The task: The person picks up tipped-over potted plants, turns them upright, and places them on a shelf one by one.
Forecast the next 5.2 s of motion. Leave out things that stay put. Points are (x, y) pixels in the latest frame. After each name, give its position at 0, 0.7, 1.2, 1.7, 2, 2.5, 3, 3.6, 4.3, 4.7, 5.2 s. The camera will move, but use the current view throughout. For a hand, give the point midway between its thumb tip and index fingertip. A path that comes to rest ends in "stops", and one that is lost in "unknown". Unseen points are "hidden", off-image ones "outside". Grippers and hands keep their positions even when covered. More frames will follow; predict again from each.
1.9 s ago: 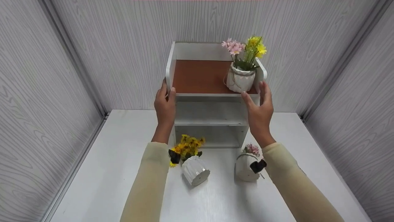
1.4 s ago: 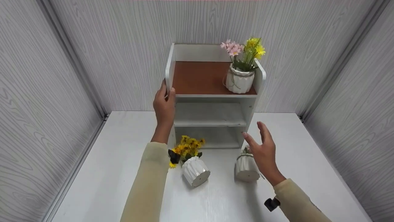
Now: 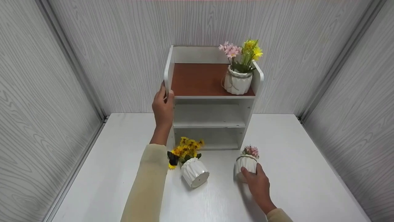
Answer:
white pot with pink flowers: (247, 166) (248, 167) (249, 170) (250, 174) (250, 173) (250, 177) (247, 169) stops
right hand: (246, 161) (251, 165) (253, 171) (252, 175) (252, 174) (251, 177) (246, 170) (247, 165) (249, 167) (249, 166) (251, 161)

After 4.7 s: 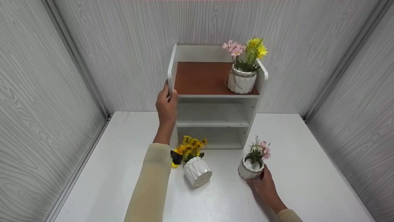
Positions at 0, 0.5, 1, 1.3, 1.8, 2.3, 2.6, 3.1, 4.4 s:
white pot with pink flowers: (252, 166) (251, 167) (251, 166) (251, 166) (251, 166) (252, 167) (250, 159) (242, 141) (219, 95)
right hand: (252, 166) (254, 161) (253, 159) (253, 159) (252, 160) (253, 159) (251, 152) (244, 135) (220, 88)

